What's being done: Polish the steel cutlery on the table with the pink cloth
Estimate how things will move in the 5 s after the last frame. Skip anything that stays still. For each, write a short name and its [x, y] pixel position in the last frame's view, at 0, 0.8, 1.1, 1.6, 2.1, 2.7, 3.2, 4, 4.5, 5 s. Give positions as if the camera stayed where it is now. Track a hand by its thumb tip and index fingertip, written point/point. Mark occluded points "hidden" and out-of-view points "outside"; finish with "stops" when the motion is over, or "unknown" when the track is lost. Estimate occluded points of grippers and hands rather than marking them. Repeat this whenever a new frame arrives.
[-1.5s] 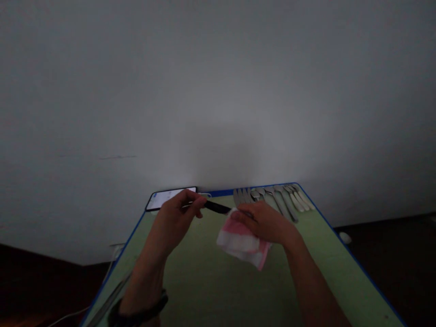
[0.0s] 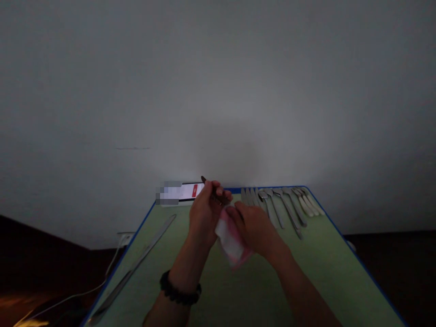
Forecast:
pink and white striped cloth: [233, 238] [237, 241] [229, 244] [239, 242] [257, 196] [290, 183] [245, 190] [257, 189] [256, 183] [248, 187]
steel table knife: [225, 201] [200, 205] [219, 202] [231, 207] [268, 200] [274, 214] [261, 194] [261, 200] [264, 193] [263, 195]
left hand: [210, 179]/[217, 185] [153, 181]/[163, 186] [198, 179]/[206, 187] [212, 185]/[204, 187] [233, 207]/[241, 205] [251, 240]/[244, 260] [249, 219]/[244, 232] [252, 231]/[253, 235] [243, 224]/[243, 239] [247, 217]/[245, 233]
right hand: [231, 209]/[233, 218] [236, 224]/[237, 228] [227, 214]/[229, 223] [234, 215]/[239, 227] [275, 181]/[260, 183] [312, 178]/[297, 176] [267, 190]/[251, 201] [277, 186]/[258, 192] [268, 183]/[262, 185] [256, 194]/[248, 203]

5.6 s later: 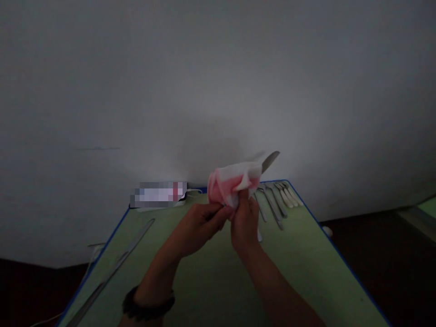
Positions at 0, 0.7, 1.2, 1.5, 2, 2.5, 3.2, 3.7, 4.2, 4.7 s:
pink and white striped cloth: [233, 183] [265, 177] [273, 186] [271, 215] [269, 216] [267, 216] [231, 249] [193, 264] [203, 250] [204, 255]
steel table knife: [244, 190] [243, 205] [219, 226] [216, 220] [227, 214] [231, 216] [227, 216] stops
steel table knife: [114, 271] [114, 271] [114, 271] [114, 271] [114, 271] [114, 271] [114, 271] [121, 274] [163, 251] [184, 245]
left hand: [231, 212]/[219, 230] [224, 226]/[224, 237] [218, 225]/[214, 240] [216, 222]/[214, 235] [228, 215]/[222, 224] [228, 222]/[229, 209] [208, 248]/[215, 232] [160, 258]/[163, 242] [150, 262]/[153, 263] [175, 253]/[178, 259]
right hand: [245, 187]/[235, 207] [274, 176]/[264, 190] [284, 181]/[279, 195] [280, 211]/[279, 227] [278, 213]/[278, 230] [277, 213]/[277, 229] [239, 247]/[243, 265] [201, 260]/[204, 249] [214, 233]/[212, 228] [207, 265]/[212, 228]

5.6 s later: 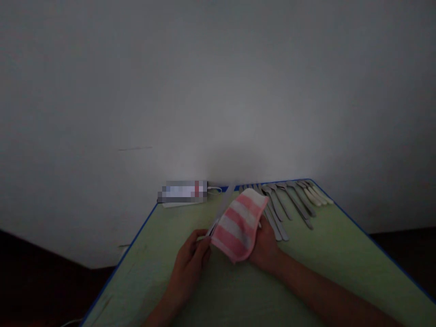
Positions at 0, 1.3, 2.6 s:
pink and white striped cloth: [239, 224] [226, 231] [232, 221]
steel table knife: [216, 223] [230, 245] [239, 227]
left hand: [211, 236]/[210, 236] [231, 264]/[233, 267] [232, 254]/[231, 270]
right hand: [253, 211]/[242, 215] [234, 228]/[240, 213] [226, 243]/[228, 238]

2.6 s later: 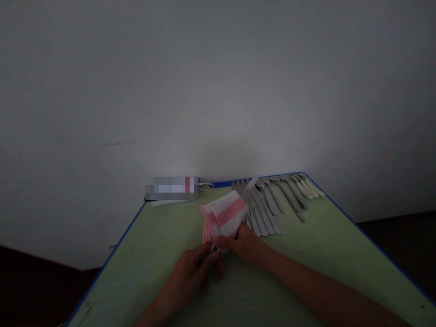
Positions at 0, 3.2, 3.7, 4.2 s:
pink and white striped cloth: [223, 217] hidden [220, 220] [246, 193]

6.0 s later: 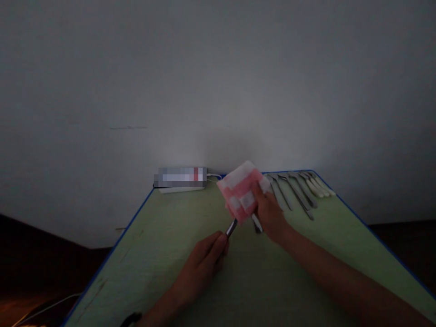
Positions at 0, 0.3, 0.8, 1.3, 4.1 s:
steel table knife: [238, 217] [241, 220] [243, 219] [242, 212] [255, 220]
left hand: [228, 234]/[225, 256] [230, 239]/[229, 260] [227, 240]/[239, 253] [231, 248]/[237, 253] [238, 261]/[235, 285]
right hand: [256, 183]/[251, 200] [254, 191]/[252, 213] unknown

